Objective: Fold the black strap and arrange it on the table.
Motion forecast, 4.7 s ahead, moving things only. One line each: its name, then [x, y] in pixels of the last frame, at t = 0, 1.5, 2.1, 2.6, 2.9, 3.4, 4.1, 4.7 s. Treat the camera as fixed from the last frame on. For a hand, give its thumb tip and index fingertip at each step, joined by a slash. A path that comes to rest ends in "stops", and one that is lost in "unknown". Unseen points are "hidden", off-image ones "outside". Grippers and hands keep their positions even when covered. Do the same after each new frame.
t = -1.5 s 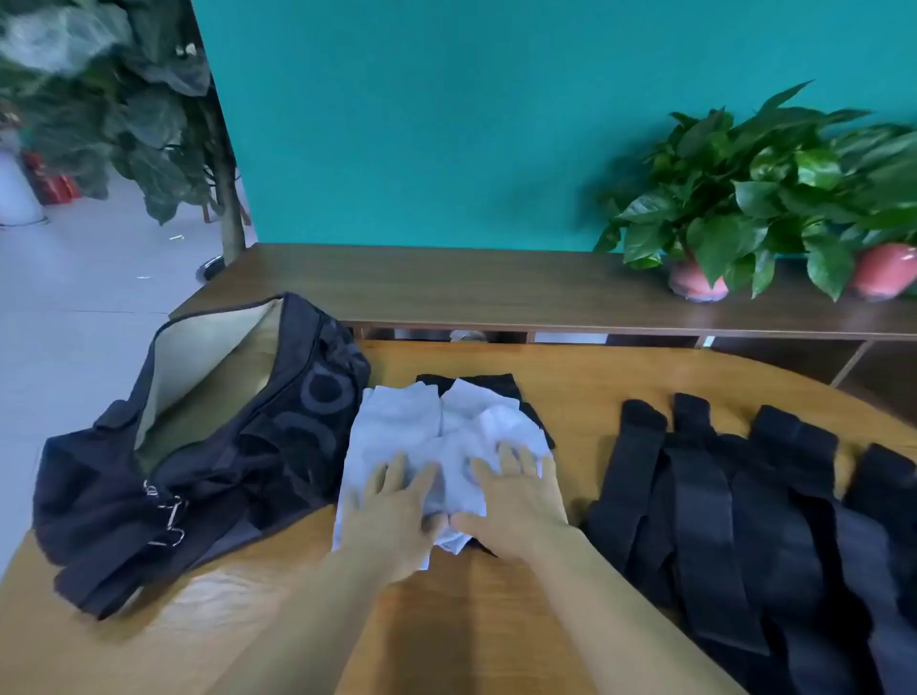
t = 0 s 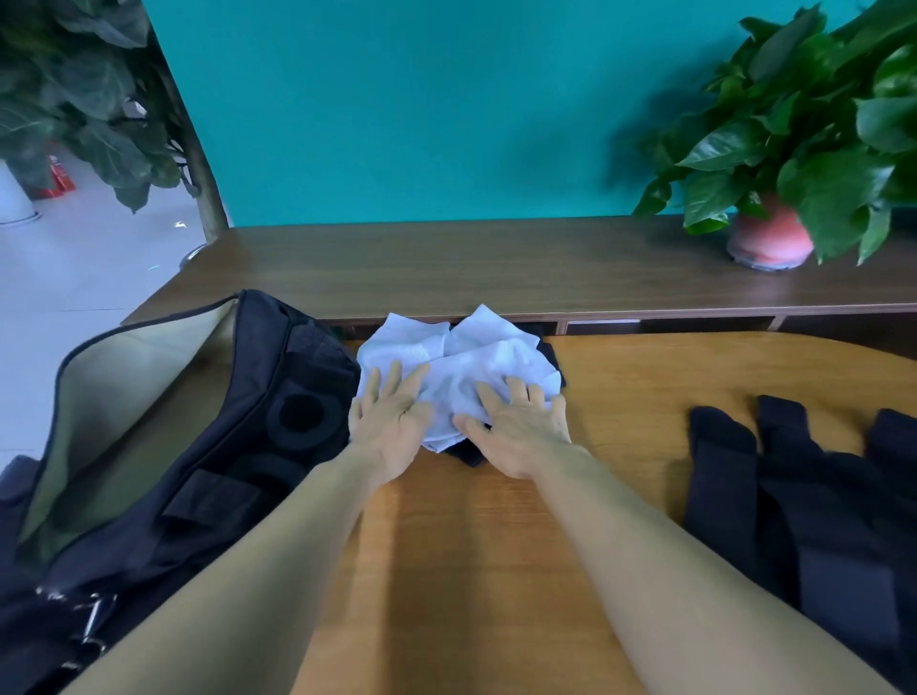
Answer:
black strap: [838, 580] [551, 584] [534, 630] [542, 621] [544, 641] [545, 646] [531, 588] [528, 586]
left hand: [426, 404]/[428, 360] outside outside outside outside outside outside outside
right hand: [461, 414]/[477, 384] outside/[812, 626] outside outside/[525, 618] [566, 680]/[527, 606] outside outside outside

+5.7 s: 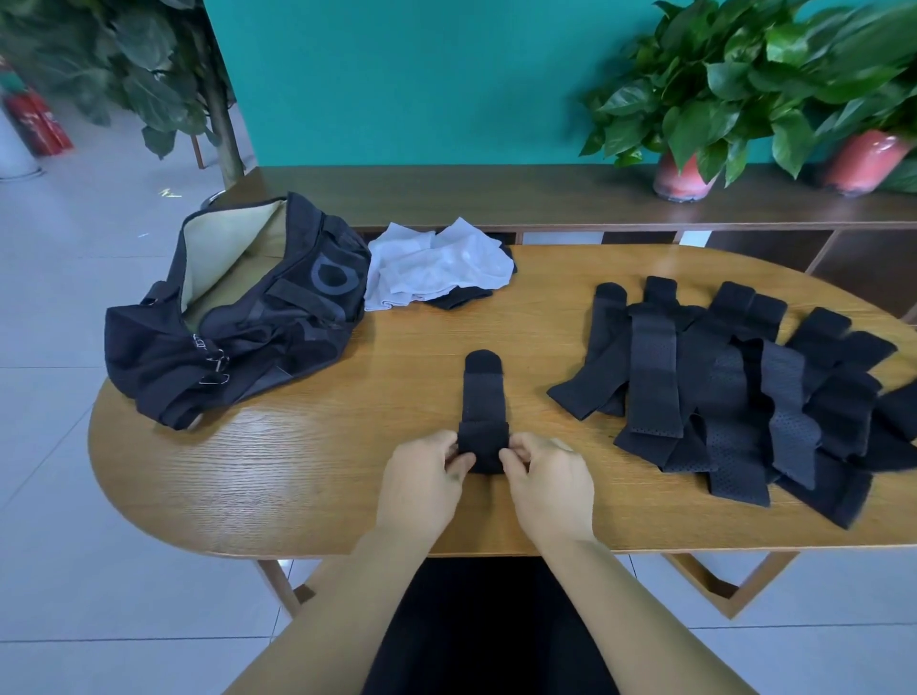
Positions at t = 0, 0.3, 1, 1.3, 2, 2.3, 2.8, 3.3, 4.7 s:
black strap: [484, 416] [484, 410] [483, 408] [481, 417] [479, 414] [478, 410] [476, 408] [473, 445] [454, 429]
left hand: [469, 450]/[458, 451] [470, 441]/[443, 465] [471, 448]/[479, 424] [464, 471]/[481, 433] [465, 431]/[457, 437] [460, 427]/[451, 444] [466, 438]/[474, 406] [451, 482]/[472, 446] [436, 423]/[442, 417]
right hand: [507, 448]/[504, 449] [513, 431]/[512, 438] [512, 459]/[502, 460] [502, 488]/[497, 462] [498, 424]/[503, 428] [495, 418]/[510, 402] [497, 446]/[490, 429] [491, 479]/[485, 444] [486, 443]/[472, 424]

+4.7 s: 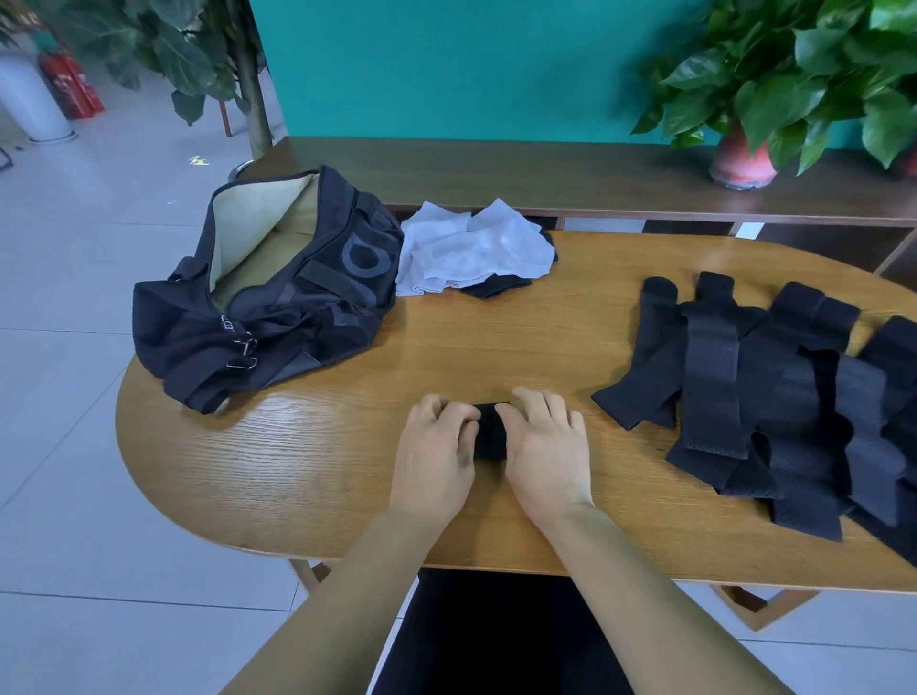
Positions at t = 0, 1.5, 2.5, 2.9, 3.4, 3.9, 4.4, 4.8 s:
black strap: [490, 431] [272, 407] [312, 402] stops
black strap: [712, 384] [712, 384] [696, 357] [659, 337] [574, 391] [565, 410] [542, 422] [528, 424]
left hand: [470, 422]/[475, 415] [344, 414]/[356, 388] [683, 404]/[713, 402] [597, 371]/[609, 374] [543, 455]/[559, 449] [592, 498]/[569, 467] [556, 502]/[548, 482] [532, 507]/[522, 486]
right hand: [521, 445]/[506, 424] [391, 395]/[365, 358] [746, 422]/[732, 387] [735, 413]/[711, 383] [666, 388]/[664, 359] [629, 378]/[628, 357] [560, 459]/[550, 432] [537, 397]/[511, 370]

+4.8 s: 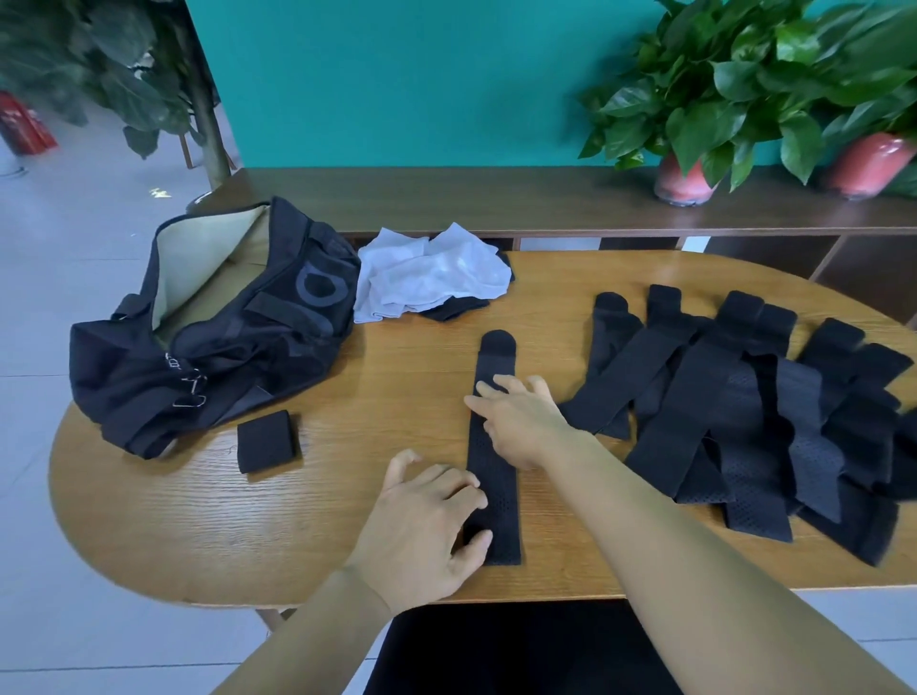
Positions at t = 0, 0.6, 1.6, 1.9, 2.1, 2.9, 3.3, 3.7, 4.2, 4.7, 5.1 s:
black strap: [491, 447] [469, 447] [472, 417] [471, 415] [475, 415] [492, 429] [500, 422] [503, 415] [497, 424] [480, 437] [481, 433]
left hand: [491, 534]/[481, 512] [450, 554]/[465, 491] [459, 460]/[451, 411] [458, 470]/[461, 434] [471, 481]/[467, 435] [467, 476]/[467, 462] [477, 450]/[452, 478] [483, 441]/[471, 454] [490, 467]/[488, 433] [460, 473]/[461, 466] [466, 450]/[457, 456]
right hand: [495, 420]/[469, 393] [525, 495]/[469, 454] [477, 457]/[498, 466] [472, 470]/[495, 443] [480, 483]/[479, 468] [516, 484]/[496, 456] [516, 454]/[515, 469] [516, 461]/[519, 433] [524, 481]/[512, 477] [502, 479]/[494, 457] [506, 451]/[507, 451]

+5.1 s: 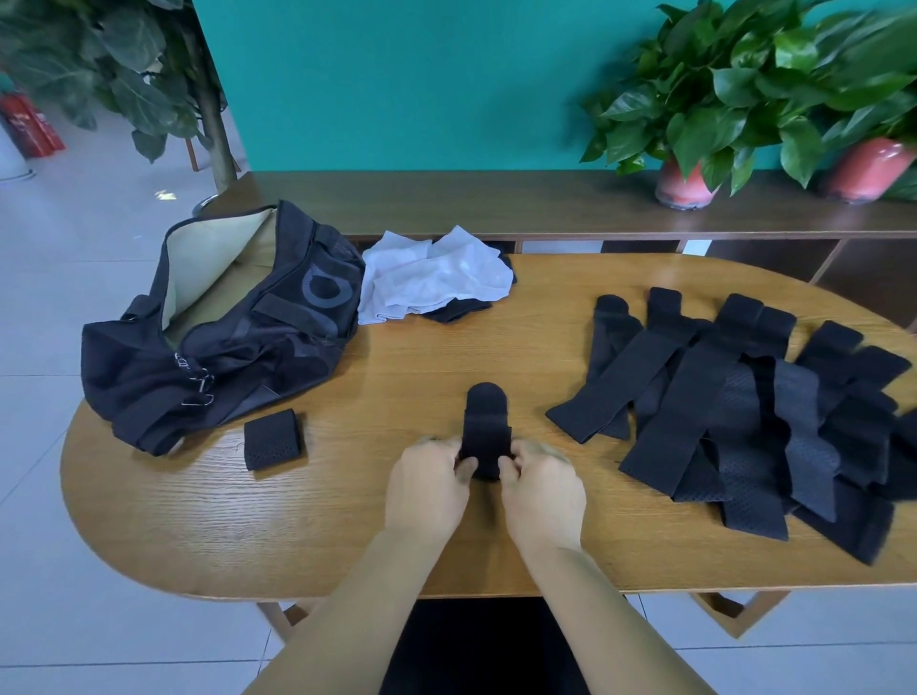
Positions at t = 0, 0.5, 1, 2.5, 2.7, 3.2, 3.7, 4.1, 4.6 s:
black strap: [272, 440] [272, 440] [272, 440] [272, 440] [272, 440] [255, 423] [254, 434] stops
black strap: [486, 433] [487, 430] [482, 457] [484, 428] [472, 426] [326, 419] [306, 422] stops
black strap: [615, 381] [615, 381] [615, 381] [615, 381] [615, 381] [615, 381] [615, 381] [607, 375] [583, 377]
left hand: [471, 450]/[463, 455] [474, 450]/[477, 413] [469, 486]/[476, 444] [447, 439]/[457, 419] [382, 446]/[386, 423] [274, 465]/[280, 402] [357, 441]/[375, 379] [534, 431]/[561, 392] [488, 479]/[525, 451]
right hand: [511, 450]/[511, 451] [511, 478]/[499, 453] [512, 479]/[497, 451] [486, 471]/[481, 439] [482, 490]/[464, 448] [329, 450]/[308, 399] [433, 415]/[425, 367] [590, 431]/[593, 414] [612, 431]/[620, 396]

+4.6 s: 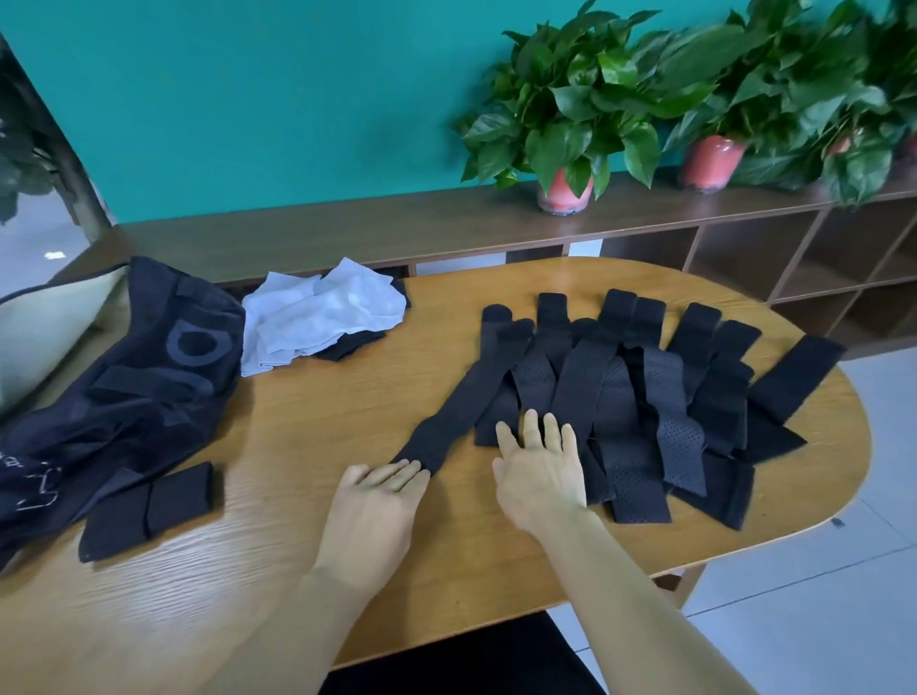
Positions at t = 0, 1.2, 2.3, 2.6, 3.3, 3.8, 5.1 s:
black strap: [466, 400] [409, 452] [405, 449] [404, 444] [403, 450] [394, 463] [383, 483]
left hand: [385, 525]/[418, 487] [397, 551]/[404, 538] [391, 508]/[386, 473] [394, 490]/[381, 453] [405, 524]/[409, 466] [384, 523]/[386, 504] [369, 549]/[392, 503]
right hand: [500, 450]/[506, 412] [425, 444]/[397, 414] [424, 510]/[420, 476] [421, 480]/[429, 469] [428, 531]/[410, 484] [424, 520]/[420, 490] [420, 556]/[410, 521]

